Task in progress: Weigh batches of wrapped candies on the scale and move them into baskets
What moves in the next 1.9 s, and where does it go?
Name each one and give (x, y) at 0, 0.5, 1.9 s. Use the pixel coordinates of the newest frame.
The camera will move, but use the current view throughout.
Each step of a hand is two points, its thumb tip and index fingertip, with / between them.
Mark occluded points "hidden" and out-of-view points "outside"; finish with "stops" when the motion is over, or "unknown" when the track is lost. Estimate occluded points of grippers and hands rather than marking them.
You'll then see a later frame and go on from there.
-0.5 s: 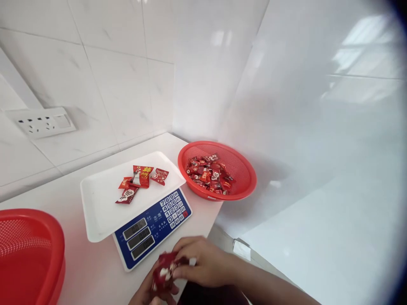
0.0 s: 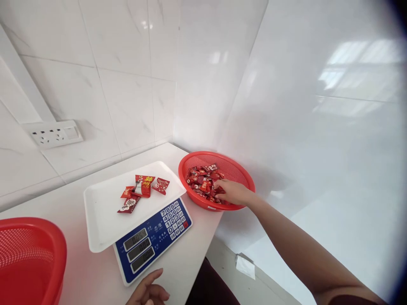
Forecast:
right hand: (217, 194)/(215, 189) (207, 183)/(203, 183) (180, 256)/(182, 267)

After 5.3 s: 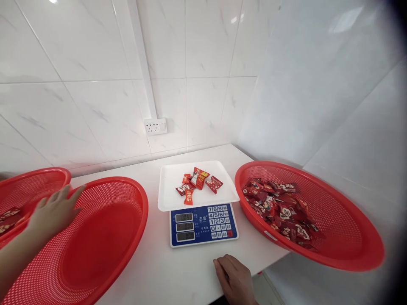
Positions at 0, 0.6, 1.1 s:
small orange-red candy: (188, 197) (190, 196) (178, 186)
left hand: (93, 196)/(93, 183) (195, 197)/(190, 184) (175, 192)/(179, 190)

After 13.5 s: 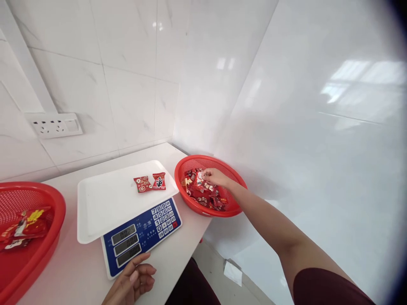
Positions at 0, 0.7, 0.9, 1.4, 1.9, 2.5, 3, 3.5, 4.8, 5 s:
large red snack packet: (201, 179) (133, 174) (126, 172) (130, 174) (124, 184) (124, 184) (124, 184) (129, 181) (121, 183) (122, 183)
small dark red candy with white label: hidden (142, 188) (125, 210) stops
right hand: (203, 178)/(202, 179) (138, 173)/(137, 173) (132, 172)/(128, 170) (132, 173)/(133, 166) (151, 179)/(149, 169) (174, 245)/(167, 242) (167, 269)/(159, 275) (174, 271)/(165, 277) (176, 273)/(168, 280) (176, 273)/(167, 279)

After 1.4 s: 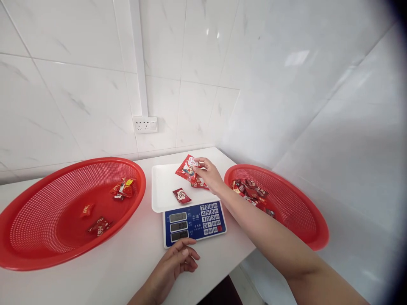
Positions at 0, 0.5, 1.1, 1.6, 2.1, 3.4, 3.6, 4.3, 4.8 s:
large red snack packet: (188, 168) (182, 175) (182, 175) (182, 175) (186, 173) (180, 173) (180, 174) (180, 181) (180, 181)
left hand: (188, 248)/(195, 243) (188, 248)/(195, 243) (208, 293)/(212, 269) (212, 285)/(216, 266) (198, 187)/(196, 176) (185, 165)/(184, 166) (184, 165)/(183, 165) (186, 184)/(180, 169) (201, 268)/(206, 258)
right hand: (193, 167)/(194, 162) (207, 176)/(205, 167) (221, 245)/(215, 239) (212, 263)/(204, 264) (218, 269)/(210, 269) (220, 273)/(212, 273) stops

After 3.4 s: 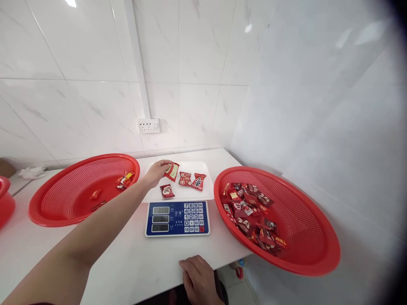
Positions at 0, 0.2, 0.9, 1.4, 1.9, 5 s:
large red snack packet: (171, 170) (171, 171) (165, 177) stops
left hand: (173, 162)/(173, 163) (171, 162)/(173, 163) (167, 179)/(165, 165) (162, 255)/(169, 248) (167, 260)/(175, 255) (114, 182)/(114, 171)

